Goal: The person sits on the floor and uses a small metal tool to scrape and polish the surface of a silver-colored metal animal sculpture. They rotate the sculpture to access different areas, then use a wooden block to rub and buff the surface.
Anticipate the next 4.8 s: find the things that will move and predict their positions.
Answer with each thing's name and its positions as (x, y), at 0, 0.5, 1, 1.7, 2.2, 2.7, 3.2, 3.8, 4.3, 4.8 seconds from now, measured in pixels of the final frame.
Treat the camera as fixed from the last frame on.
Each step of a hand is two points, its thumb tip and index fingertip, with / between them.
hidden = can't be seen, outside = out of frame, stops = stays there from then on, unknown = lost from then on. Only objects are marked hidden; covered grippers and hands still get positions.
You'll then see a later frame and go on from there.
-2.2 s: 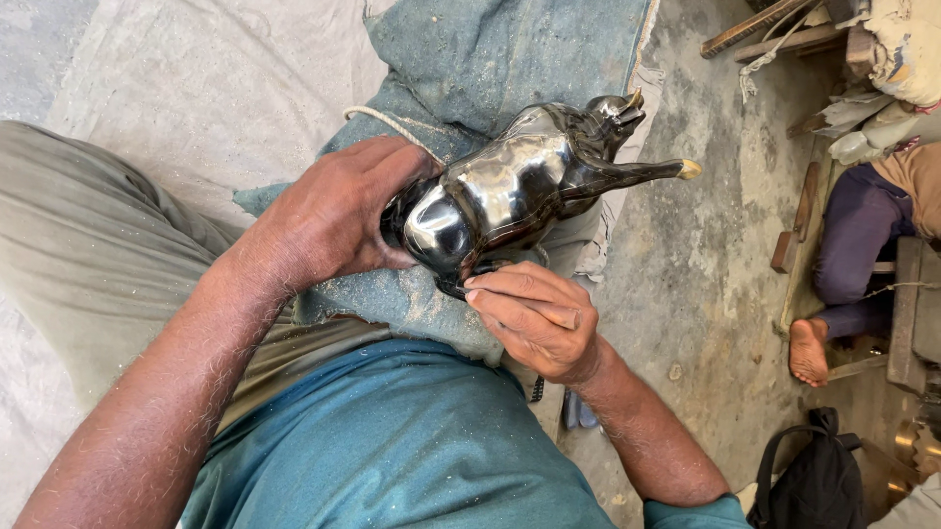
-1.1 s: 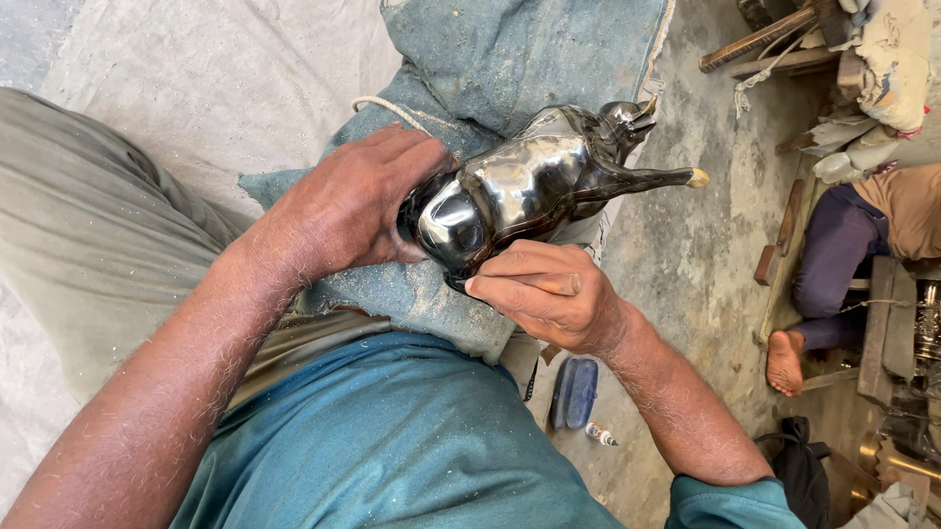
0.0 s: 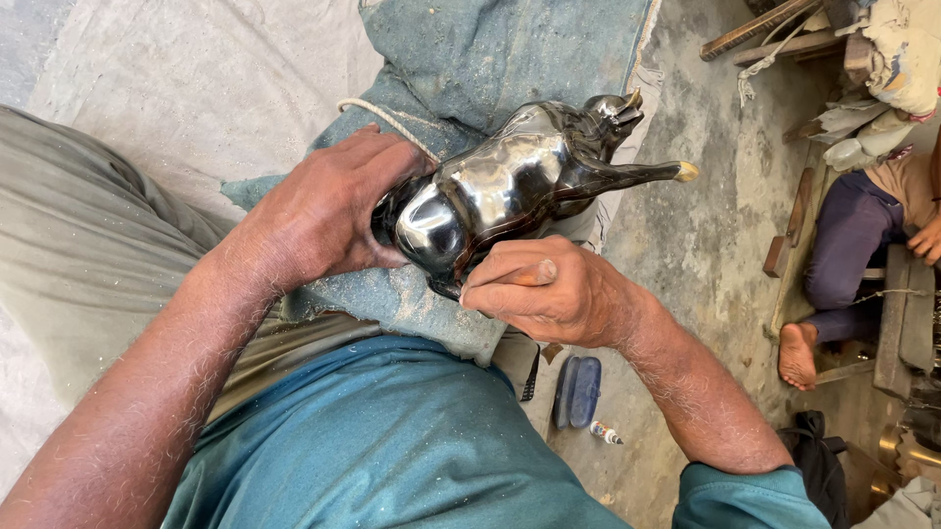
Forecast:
shiny metal bull sculpture: (507, 184) (486, 186) (477, 193) (505, 216) (478, 171) (474, 161) (481, 190) (466, 208) (457, 242) (486, 268)
small wooden-handled scraper: (515, 278) (728, 216) (642, 171) (614, 206) (605, 237) (542, 278) (552, 310) (533, 322) (516, 327) (552, 318)
left hand: (401, 269)/(427, 161) (394, 263)/(414, 167) (409, 304)/(384, 158) (472, 306)/(421, 210) (422, 226)/(390, 105) (401, 18)/outside (427, 55)/(426, 85) (412, 105)/(382, 67) (389, 190)/(368, 130) (425, 324)/(384, 301)
right hand: (494, 317)/(474, 303) (659, 192)/(686, 187) (597, 147)/(631, 158) (601, 168)/(621, 196) (584, 199)/(600, 230) (510, 253)/(528, 273) (523, 287)/(541, 301) (497, 305)/(522, 320) (484, 307)/(510, 322) (541, 291)/(536, 296)

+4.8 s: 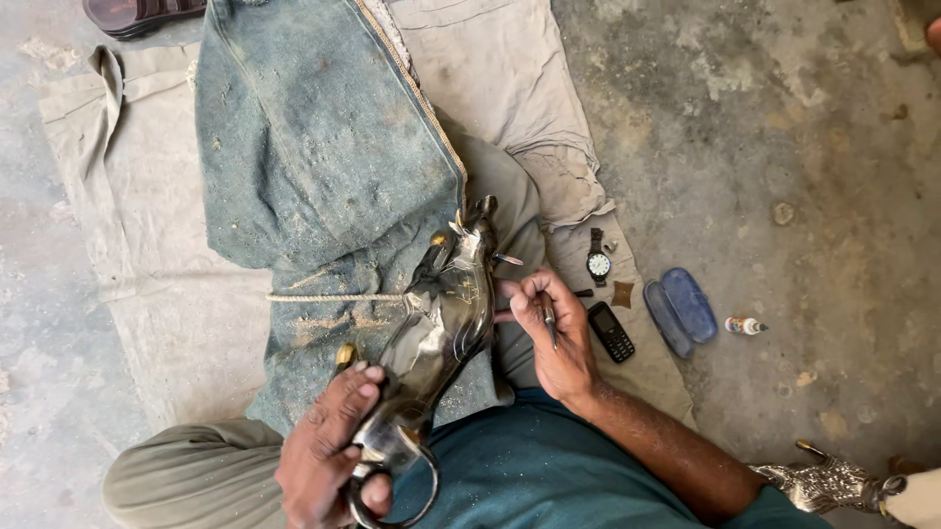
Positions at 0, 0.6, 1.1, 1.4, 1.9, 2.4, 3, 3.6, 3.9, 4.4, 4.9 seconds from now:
shiny metal bull sculpture: (435, 341) (468, 364) (429, 332) (421, 323) (420, 321) (388, 309) (313, 307) (378, 279) (401, 278) (400, 310) (399, 295)
small wooden-handled scraper: (547, 313) (562, 310) (492, 263) (476, 246) hidden hidden (515, 280) (451, 123) (438, 132) (463, 128) (571, 193)
left hand: (377, 465)/(356, 449) (473, 513)/(408, 395) (492, 468)/(387, 386) (467, 460)/(387, 384) (337, 323)/(311, 284) (305, 272)/(324, 252) (210, 346)/(261, 266) (358, 355)/(375, 320) (405, 369)/(415, 332) (544, 492)/(533, 412) (398, 395)/(320, 334)
right hand: (519, 299)/(521, 303) (524, 291)/(540, 294) (454, 231)/(458, 241) (451, 215)/(437, 225) (452, 213)/(434, 224) (395, 179)/(382, 187) (489, 238)/(475, 222) (429, 141)/(440, 111) (434, 148)/(433, 125) (431, 125)/(454, 114) (547, 193)/(568, 164)

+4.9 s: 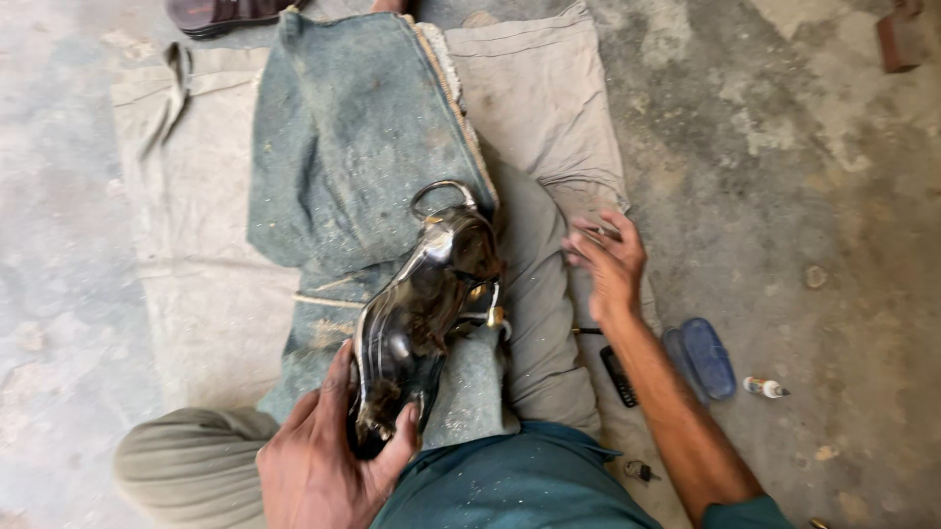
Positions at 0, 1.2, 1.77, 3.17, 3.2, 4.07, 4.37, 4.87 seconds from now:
shiny metal bull sculpture: (419, 312) (405, 339) (392, 332) hidden hidden hidden (389, 304) (389, 304)
small wooden-handled scraper: (600, 232) hidden (577, 309) stops
long wooden block: hidden hidden hidden (733, 239) (732, 239) (729, 245) (730, 236) (664, 256)
left hand: (405, 411)/(338, 339) (417, 439)/(344, 360) (414, 424)/(345, 342) outside outside (443, 20)/(444, 5) outside (248, 301)/(239, 259)
right hand: (576, 229)/(600, 203) (576, 270)/(588, 236) (562, 330)/(555, 304) (722, 253)/(755, 229) (721, 254)/(754, 230) (718, 261)/(749, 236) (712, 245)/(746, 232) (646, 262)/(665, 264)

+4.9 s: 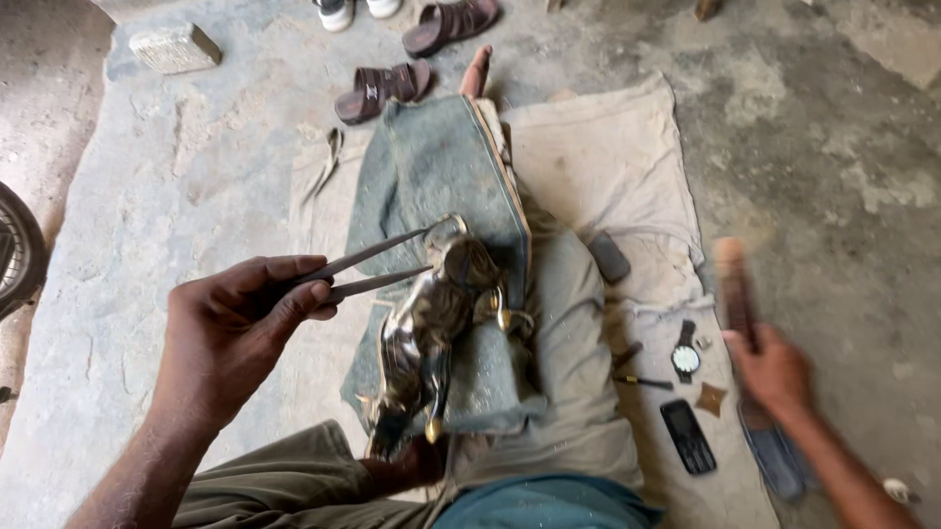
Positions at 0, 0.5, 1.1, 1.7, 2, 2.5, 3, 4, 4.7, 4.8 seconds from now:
shiny metal bull sculpture: (429, 326) (429, 326) (429, 326) (451, 340) (432, 344) (413, 347) (404, 360) stops
metal dividers: (335, 279) (364, 356) (517, 473) (571, 316) (552, 306) (535, 295) (556, 402) (391, 304) stops
left hand: (317, 291)/(320, 265) (338, 368)/(323, 327) (462, 493)/(434, 457) (456, 357)/(435, 296) (446, 338)/(453, 326) (448, 331)/(436, 296) (415, 327)/(420, 308) (399, 336)/(426, 333) (442, 341)/(435, 318) (416, 350)/(405, 307)
right hand: (713, 320)/(743, 326) (629, 424)/(630, 399) (537, 471)/(531, 451) (537, 338)/(550, 330) (512, 338)/(526, 328) (502, 325)/(515, 315) (526, 410)/(532, 407) (382, 315)/(379, 270) stops

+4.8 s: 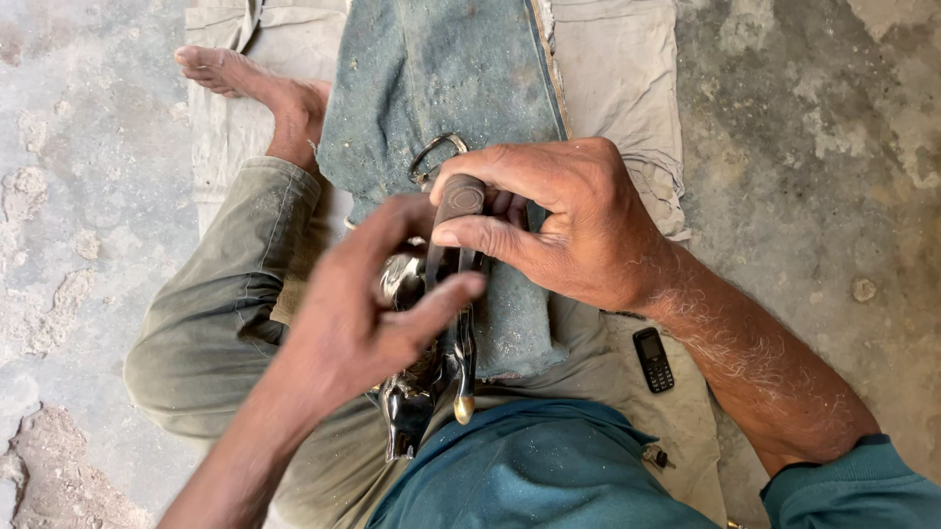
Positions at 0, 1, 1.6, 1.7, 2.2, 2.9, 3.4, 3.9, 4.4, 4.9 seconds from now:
shiny metal bull sculpture: (419, 316) (419, 316) (419, 316) (419, 316) (419, 316) (419, 316) (419, 316) (428, 328) (425, 372) (437, 300)
long wooden block: hidden hidden (714, 282) (664, 244) (772, 140) (605, 404) (592, 364) stops
metal dividers: (456, 232) (447, 283) (442, 263) (434, 251) (437, 248) (494, 303) (483, 239) (472, 236) (462, 233) (452, 230)
left hand: (470, 290)/(450, 233) (427, 313)/(431, 265) (429, 305)/(423, 268) (427, 302)/(423, 260) (427, 298)/(421, 252) (439, 305)/(478, 272) (445, 294)/(459, 262) (424, 326)/(413, 314) (399, 343)/(352, 283) (421, 258)/(407, 197)
right hand: (443, 243)/(439, 180) (580, 363)/(591, 360) (654, 341)/(690, 265) (656, 338)/(690, 240) (685, 270)/(723, 182) (483, 333)/(496, 253) (489, 250)/(485, 218) (426, 312)/(389, 288) (370, 353)/(394, 340) (435, 244)/(412, 178)

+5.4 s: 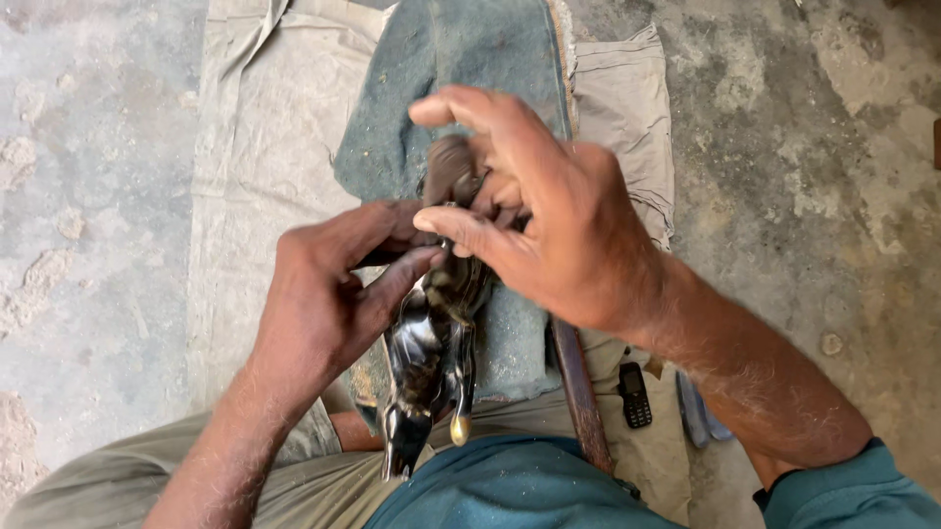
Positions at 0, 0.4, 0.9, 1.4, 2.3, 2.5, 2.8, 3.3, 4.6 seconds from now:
long wooden block: (579, 389) (579, 389) (606, 341) (631, 306) (617, 213) (679, 199) (692, 236) (579, 404) (559, 352)
metal dividers: (447, 184) (407, 221) (424, 224) (490, 227) (502, 200) (504, 204) (513, 209) (543, 273) hidden
left hand: (430, 267)/(425, 230) (432, 261)/(418, 234) (449, 251)/(439, 221) (464, 250)/(471, 219) (475, 233)/(479, 195) (474, 234)/(480, 198) (476, 233)/(492, 194) (477, 247)/(519, 233) (442, 249)/(425, 189)
right hand: (444, 219)/(464, 114) (567, 331)/(573, 271) (595, 385)/(600, 323) (591, 373)/(610, 318) (648, 335)/(701, 225) (658, 343)/(746, 242) (639, 346)/(706, 257) (527, 295)/(565, 242) (472, 202)/(452, 233)

